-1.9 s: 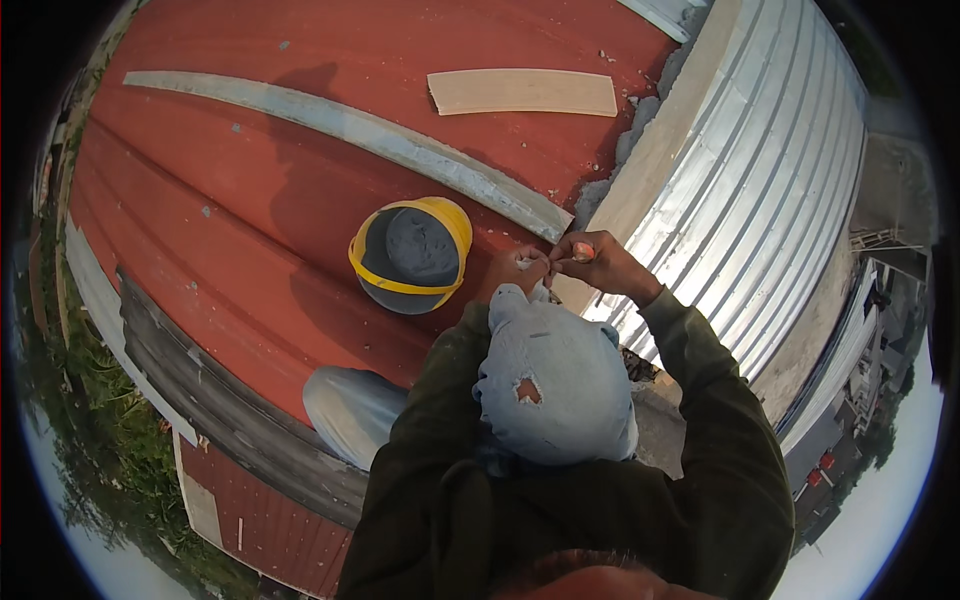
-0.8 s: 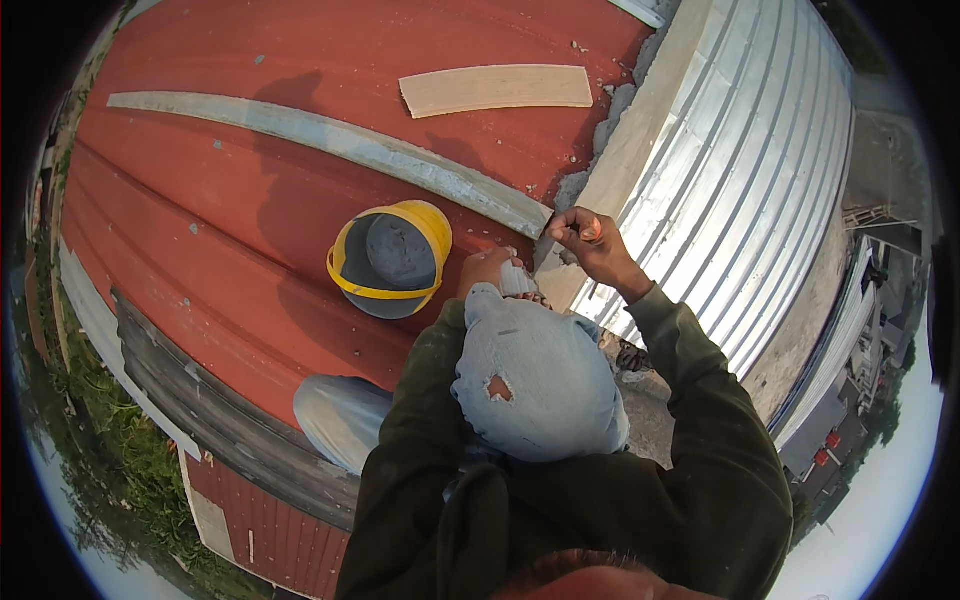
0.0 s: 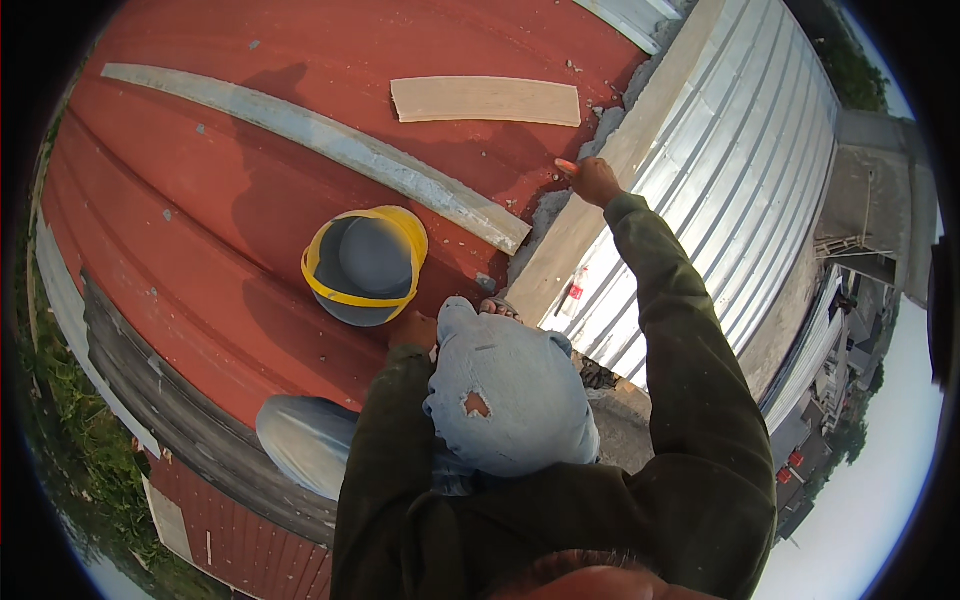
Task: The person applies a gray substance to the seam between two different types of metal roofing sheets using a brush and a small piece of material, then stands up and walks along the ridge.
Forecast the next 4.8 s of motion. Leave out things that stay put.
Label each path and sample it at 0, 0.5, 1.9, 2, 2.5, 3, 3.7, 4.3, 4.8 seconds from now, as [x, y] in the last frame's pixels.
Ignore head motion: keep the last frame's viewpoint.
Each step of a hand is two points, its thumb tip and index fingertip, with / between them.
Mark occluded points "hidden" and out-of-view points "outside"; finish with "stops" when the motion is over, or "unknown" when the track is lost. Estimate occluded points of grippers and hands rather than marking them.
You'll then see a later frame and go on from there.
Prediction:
paintbrush with orange-tipped handle: [588, 174] [567, 167] [567, 162] [566, 162] [569, 160] [569, 160] [565, 172] [570, 169] [576, 166]
small white piece of mesh material: [430, 342] [405, 362] [396, 362] stops
left hand: [425, 317]/[418, 318] [381, 342]/[385, 349] [370, 346]/[375, 350] [370, 348]/[373, 352] [368, 345]/[374, 352] [369, 345]/[375, 353] [368, 347]/[371, 356] [372, 359]/[367, 356] [368, 348]/[372, 355]
right hand: [567, 172]/[576, 173] [553, 167]/[559, 164] [540, 166]/[555, 164] [539, 165]/[555, 163] [544, 164]/[550, 158] [544, 162]/[564, 163] [548, 173]/[551, 170] [551, 185]/[550, 168] [559, 167]/[559, 164]

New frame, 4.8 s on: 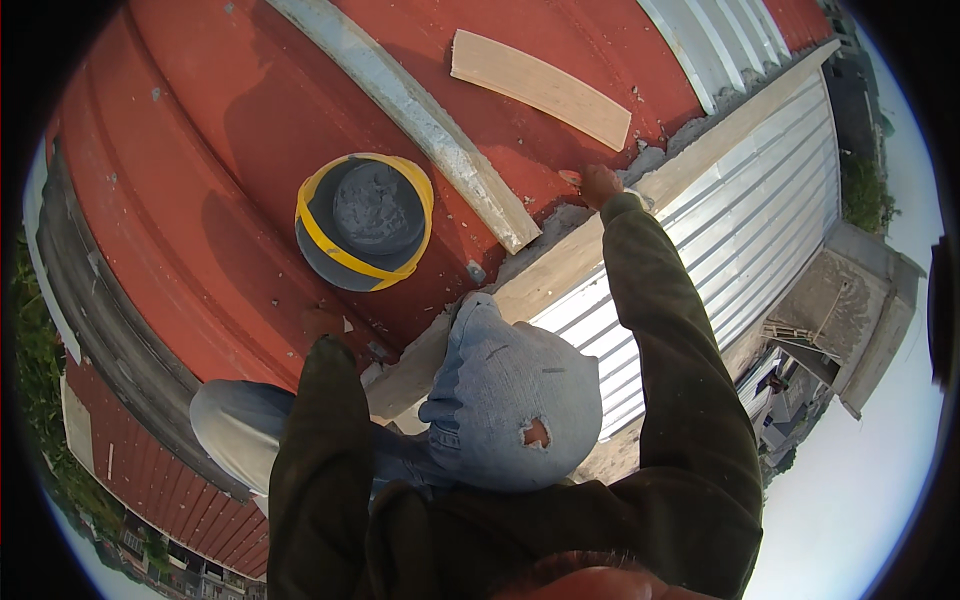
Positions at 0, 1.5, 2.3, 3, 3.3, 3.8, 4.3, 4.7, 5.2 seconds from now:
paintbrush with orange-tipped handle: [600, 187] [600, 185] [599, 203] [612, 208] [612, 208] [610, 207] [473, 176] [368, 195] [378, 189]
right hand: [583, 182]/[584, 178] [580, 184]/[589, 181] [576, 199]/[576, 192] [588, 206]/[586, 196] [591, 198]/[586, 188] [589, 202]/[581, 191] [496, 116]/[490, 155] [348, 202]/[368, 187] [359, 191]/[380, 184]

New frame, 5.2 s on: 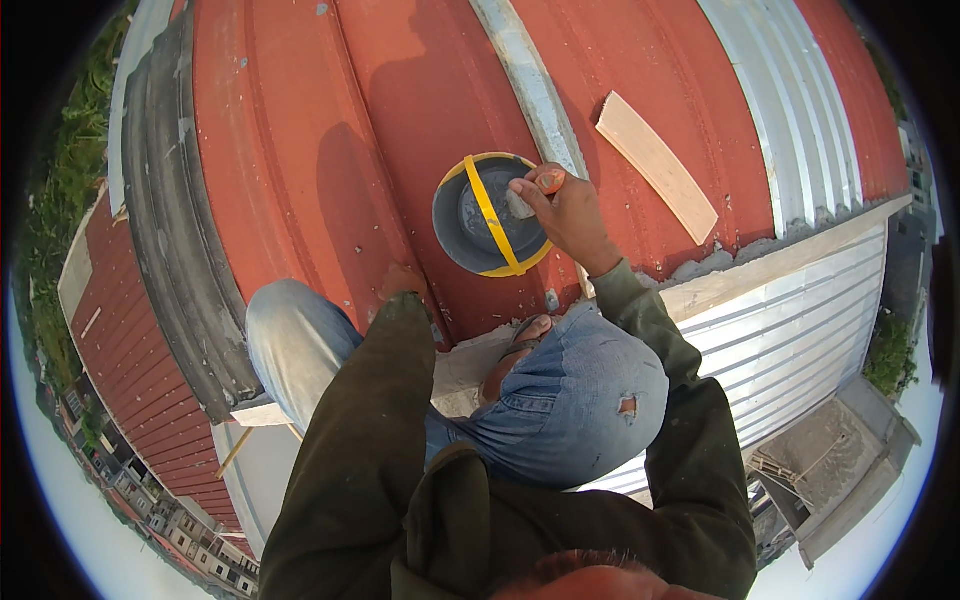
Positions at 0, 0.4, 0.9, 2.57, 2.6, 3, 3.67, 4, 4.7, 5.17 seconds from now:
paintbrush with orange-tipped handle: [533, 192] [621, 210] [697, 290] [677, 274] [678, 275] [671, 276] [678, 271] [673, 273] [697, 222] [524, 191]
right hand: [520, 186]/[534, 189] [676, 200]/[649, 199] [698, 288]/[701, 286] [679, 281]/[681, 275] [679, 281]/[681, 275] [671, 284]/[672, 278] [681, 281]/[682, 277] [679, 279]/[681, 275] [707, 228]/[711, 220] [517, 200]/[526, 185]

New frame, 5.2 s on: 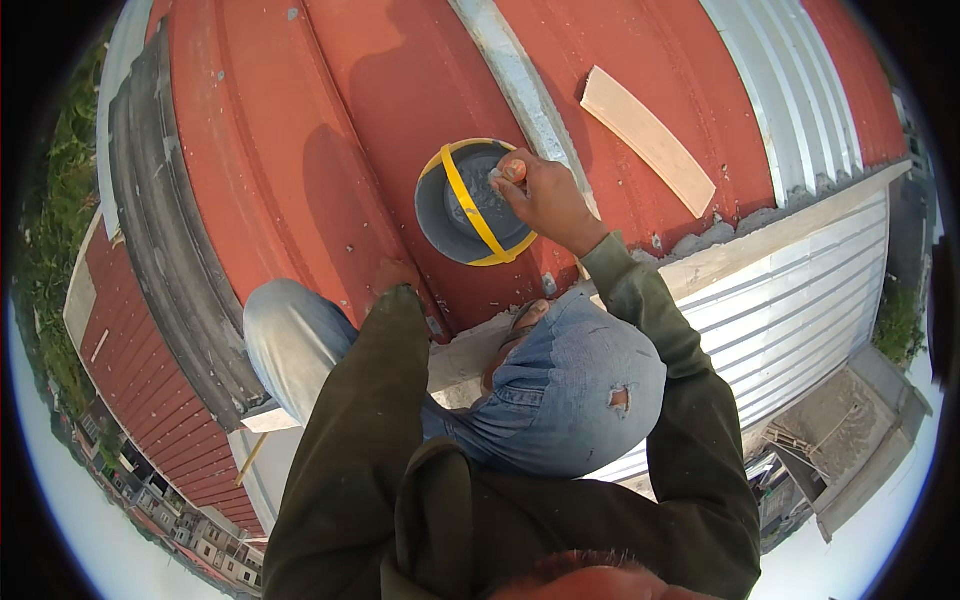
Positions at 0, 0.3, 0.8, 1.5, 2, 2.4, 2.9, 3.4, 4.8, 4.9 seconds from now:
paintbrush with orange-tipped handle: [506, 175] [480, 183] [587, 181] [690, 261] [686, 253] [690, 249] [689, 254] [690, 260] [710, 308] [707, 338]
small white piece of mesh material: hidden hidden hidden [403, 294] [403, 293] [406, 292] [410, 292] [404, 293] [362, 226] [370, 213]
left hand: [402, 264]/[391, 265] [395, 269]/[386, 269] [387, 271]/[377, 271] [395, 265]/[392, 271] [397, 264]/[389, 268] [400, 262]/[392, 266] [401, 263]/[396, 266] [395, 263]/[388, 268] [365, 221]/[359, 213] [367, 190]/[371, 188]
right hand: [499, 185]/[507, 169] [478, 191]/[486, 176] [630, 171]/[621, 167] [700, 260]/[698, 262] [694, 246]/[696, 250] [694, 240]/[698, 244] [697, 244]/[701, 247] [698, 254]/[695, 264] [718, 307]/[719, 299] [715, 335]/[717, 326]

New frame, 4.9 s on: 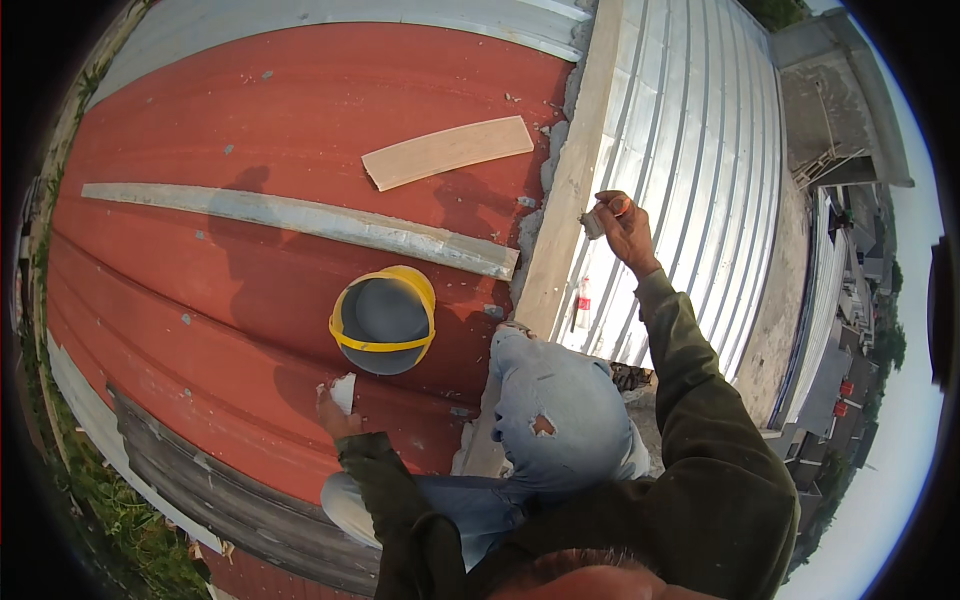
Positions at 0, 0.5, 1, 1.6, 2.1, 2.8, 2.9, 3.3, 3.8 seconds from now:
paintbrush with orange-tipped handle: [603, 216] [621, 230] [629, 228] [565, 205] [489, 163] [616, 189] [691, 274] [718, 352] [784, 349]
yellow bucket of gray sealant: [382, 319] [382, 319] [375, 318] [366, 362] [369, 363] [367, 369] [370, 367] [371, 366] [364, 356]
short light wooden board: [449, 148] [449, 148] [449, 148] [449, 148] [434, 154] [512, 220] [601, 308] [611, 350] [611, 350]
small white piece of mesh material: [343, 393] [374, 380] [382, 366] [395, 418] [379, 426] [371, 403] [371, 401] [380, 430] [387, 411]
left hand: [326, 384]/[329, 379] [349, 349]/[354, 342] [356, 333]/[362, 333] [366, 391]/[373, 392] [352, 410]/[357, 410] [347, 387]/[352, 387] [345, 386]/[352, 387] [354, 405]/[360, 407] [359, 374]/[365, 376]
right hand: [604, 208]/[600, 199] [623, 220]/[620, 212] [623, 219]/[617, 214] [527, 208]/[523, 203] [455, 167]/[454, 158] [567, 211]/[574, 195] [649, 294]/[652, 283] [689, 352]/[688, 351] [756, 337]/[757, 341]

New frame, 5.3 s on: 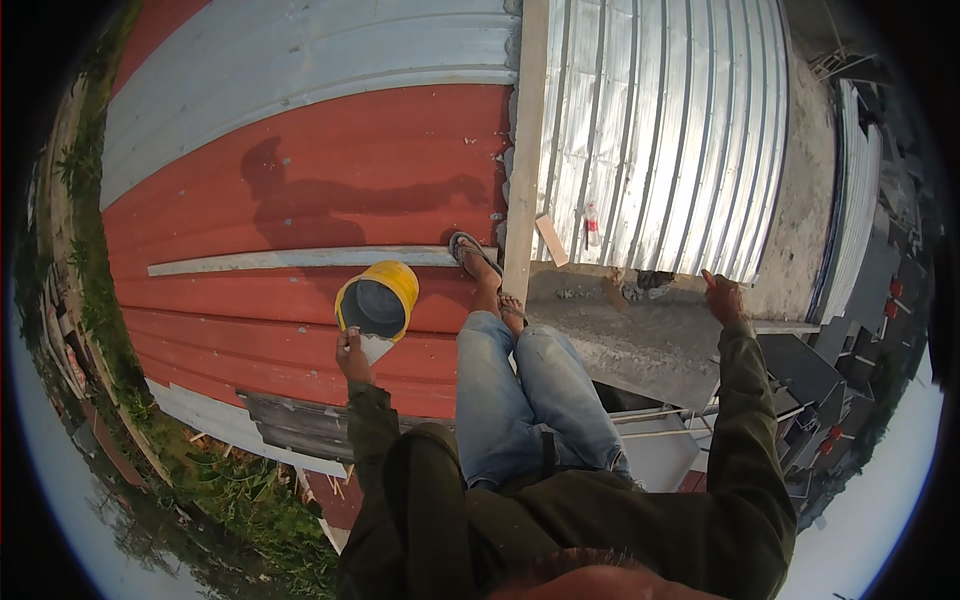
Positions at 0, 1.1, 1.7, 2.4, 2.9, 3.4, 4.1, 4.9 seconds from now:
paintbrush with orange-tipped handle: [718, 291] [816, 237] [769, 166] [631, 120] [597, 80] [557, 50] [489, 50] [462, 55]
yellow bucket of gray sealant: [377, 301] [410, 257] [434, 173] [427, 127] [436, 80] [436, 85] [428, 99] [428, 99]
small white piece of mesh material: [375, 348] [431, 290] [458, 194] [424, 157] [436, 105] [437, 101] [401, 119] hidden
left hand: [350, 330]/[356, 328] [405, 273]/[409, 273] [439, 174]/[443, 177] [416, 130]/[416, 137] [423, 84]/[427, 88] [433, 83]/[433, 86] [399, 100]/[402, 105] [534, 136]/[541, 131]
right hand: [708, 279]/[712, 284] [810, 238]/[802, 215] [760, 168]/[748, 154] [613, 116]/[598, 113] [578, 75]/[560, 71] [537, 49]/[541, 47] [493, 36]/[482, 39] [455, 51]/[463, 53]

